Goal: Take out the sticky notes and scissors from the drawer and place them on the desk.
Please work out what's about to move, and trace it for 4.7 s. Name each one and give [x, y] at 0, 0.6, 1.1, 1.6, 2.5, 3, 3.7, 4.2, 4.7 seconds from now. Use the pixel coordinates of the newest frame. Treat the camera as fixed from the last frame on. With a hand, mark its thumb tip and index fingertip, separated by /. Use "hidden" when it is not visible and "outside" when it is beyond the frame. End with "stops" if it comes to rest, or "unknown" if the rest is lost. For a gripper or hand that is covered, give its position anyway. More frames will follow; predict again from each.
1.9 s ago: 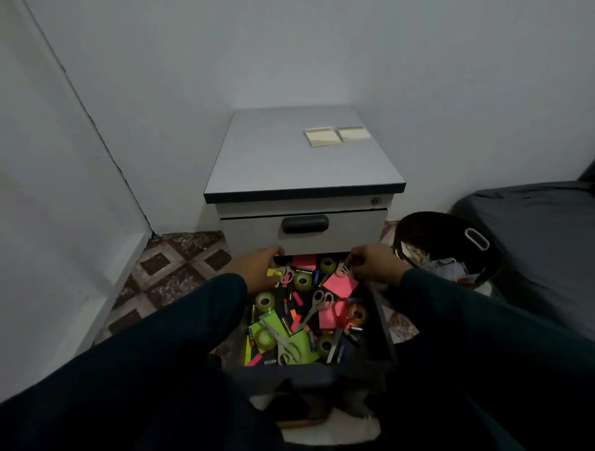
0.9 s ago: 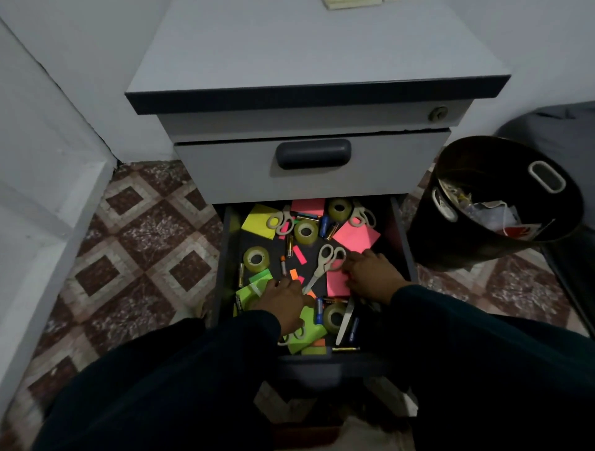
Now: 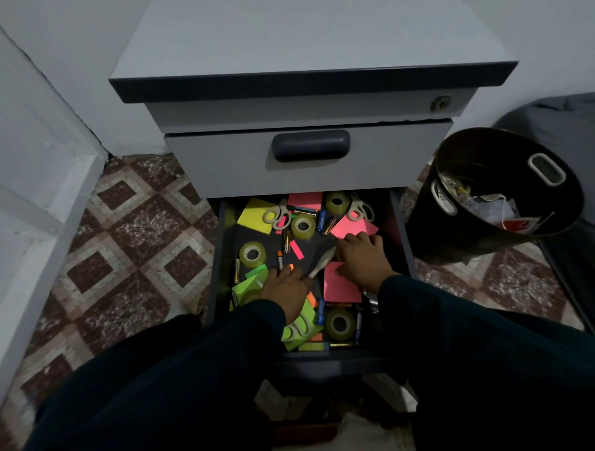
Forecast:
green sticky note pad: [301, 325] [294, 299] [286, 271] [284, 215] outside outside outside outside outside
pink sticky note pad: [341, 283] [346, 280] [359, 263] [371, 220] [432, 8] outside outside stops
grey-white handled scissors: [324, 259] [330, 280] stops
left hand: [296, 292]/[306, 277] [285, 282]/[283, 278] [266, 268]/[266, 261] [265, 221]/[266, 218] [297, 12]/[305, 18] outside outside outside [296, 111]/[297, 103]
right hand: [340, 264]/[339, 244] [354, 251]/[345, 249] [378, 247]/[361, 228] [402, 194]/[401, 184] outside outside outside outside [380, 101]/[378, 99]

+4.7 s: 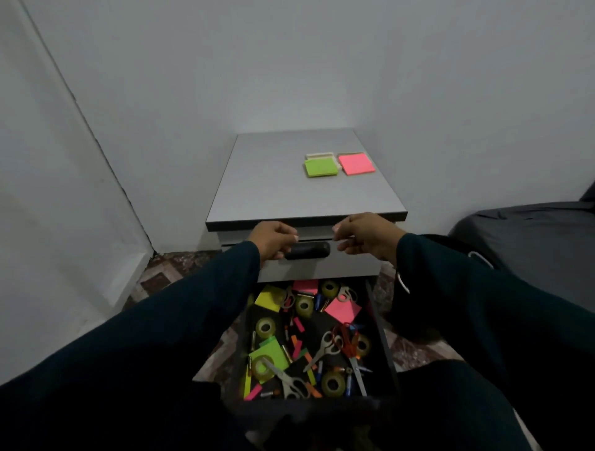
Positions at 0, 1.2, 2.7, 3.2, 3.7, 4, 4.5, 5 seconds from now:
green sticky note pad: [269, 359] [276, 358] [278, 367] [289, 354] [294, 335] [297, 318] [301, 264] [306, 209]
pink sticky note pad: [343, 309] [338, 308] [336, 313] [335, 321] [337, 321] [341, 302] [346, 252] [354, 201]
left hand: [296, 237]/[297, 233] [272, 349]/[271, 332] [272, 354]/[275, 351] [283, 356]/[281, 352] [283, 337]/[282, 330] [286, 311]/[287, 307] [288, 262]/[291, 254] [295, 207]/[297, 201]
right hand: [336, 232]/[334, 232] [344, 319]/[344, 310] [348, 313]/[350, 309] [345, 324]/[348, 321] [354, 318]/[350, 317] [358, 296]/[354, 295] [368, 240]/[362, 242] [382, 193]/[371, 197]

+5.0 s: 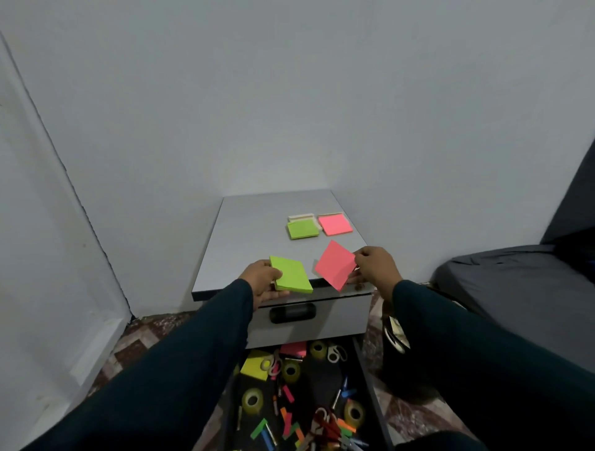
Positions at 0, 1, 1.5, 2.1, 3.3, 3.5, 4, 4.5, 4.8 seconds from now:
green sticky note pad: [291, 275] [305, 236] stops
pink sticky note pad: [336, 265] [339, 231] stops
yellow sticky note pad: [257, 364] [257, 364] [257, 364] [257, 364] [257, 364] [257, 364] [254, 364] [262, 384] [267, 387]
pink sticky note pad: [294, 350] [294, 350] [294, 350] [294, 350] [294, 350] [294, 350] [293, 350] [307, 373] [312, 380]
left hand: [281, 275]/[282, 268] [293, 240]/[290, 235] [295, 244]/[296, 238] [282, 306]/[284, 303] [267, 402]/[265, 388] [269, 395]/[268, 376] [267, 391]/[262, 370] [261, 393]/[264, 379] [253, 403]/[257, 365]
right hand: [360, 258]/[351, 261] [357, 235]/[354, 230] [351, 237]/[345, 232] [336, 290]/[332, 287] [317, 389]/[310, 373] [312, 381]/[304, 353] [311, 378]/[299, 352] [316, 395]/[315, 394] [320, 384]/[323, 366]

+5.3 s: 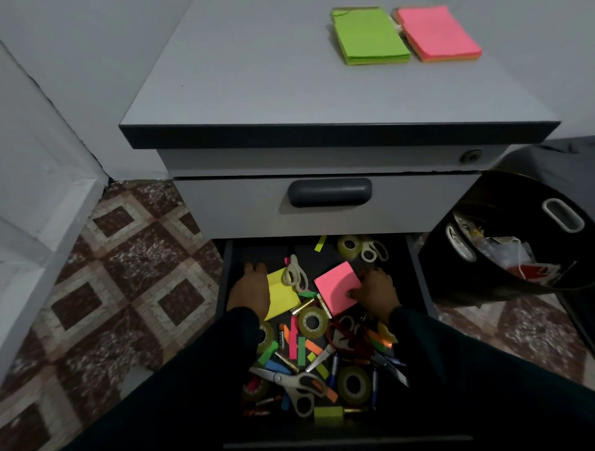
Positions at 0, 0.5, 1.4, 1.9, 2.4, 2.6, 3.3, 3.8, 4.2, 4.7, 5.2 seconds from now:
yellow sticky note pad: [279, 294] [279, 295] [346, 214] [374, 93] [387, 57] [383, 57] [379, 60] stops
pink sticky note pad: [338, 287] [356, 292] [460, 208] [493, 85] [460, 44] [450, 50] stops
left hand: [263, 291]/[259, 270] [256, 286]/[259, 279] [313, 199]/[317, 195] [346, 85]/[341, 73] [358, 56]/[351, 47] [357, 60]/[345, 52] [373, 58]/[355, 48] [356, 141]/[346, 124] [295, 279]/[295, 253] [254, 362]/[260, 336] [269, 353]/[277, 340]
right hand: [347, 293]/[356, 276] [369, 286]/[370, 283] [515, 195]/[487, 193] [550, 78]/[536, 71] [509, 55]/[496, 40] [498, 64]/[481, 53] [514, 46]/[499, 33] [466, 128]/[457, 118] [415, 260]/[408, 251] [388, 352]/[381, 340] [357, 348]/[359, 335]

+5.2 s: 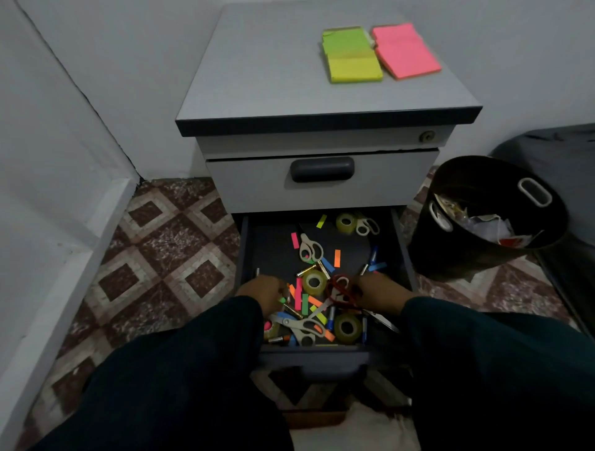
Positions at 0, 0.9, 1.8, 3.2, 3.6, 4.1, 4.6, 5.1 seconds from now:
cream-handled scissors: [300, 328] [304, 321] [290, 291] [265, 200] [246, 136] [239, 91] [244, 65] [245, 53]
small cream-handled scissors: [310, 248] [310, 248] [329, 266] [340, 188] [320, 126] [295, 85] [288, 64] [291, 45]
left hand: [278, 301]/[285, 293] [282, 313]/[286, 310] [289, 295]/[294, 282] [259, 207]/[271, 185] [240, 144]/[251, 123] [234, 91]/[237, 76] [232, 65]/[233, 56] [244, 43]/[237, 30]
right hand: [349, 297]/[352, 290] [337, 274]/[320, 253] [348, 266]/[351, 264] [364, 182]/[362, 193] [344, 117]/[340, 127] [320, 74]/[314, 73] [310, 61]/[307, 48] [322, 37]/[314, 25]

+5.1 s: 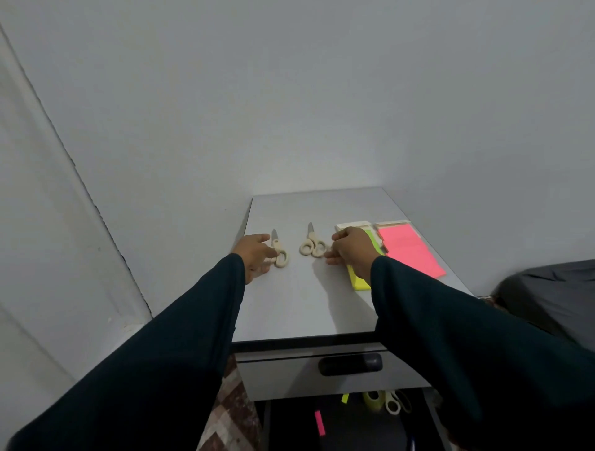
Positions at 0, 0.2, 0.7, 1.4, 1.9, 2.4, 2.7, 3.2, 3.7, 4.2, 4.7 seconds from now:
left hand: [277, 254]/[270, 238] [277, 255]/[272, 239] [307, 325]/[308, 303] outside outside outside outside outside outside outside outside
right hand: [340, 246]/[333, 238] [344, 251]/[339, 243] [375, 305]/[367, 293] outside/[411, 446] outside outside outside outside outside outside outside

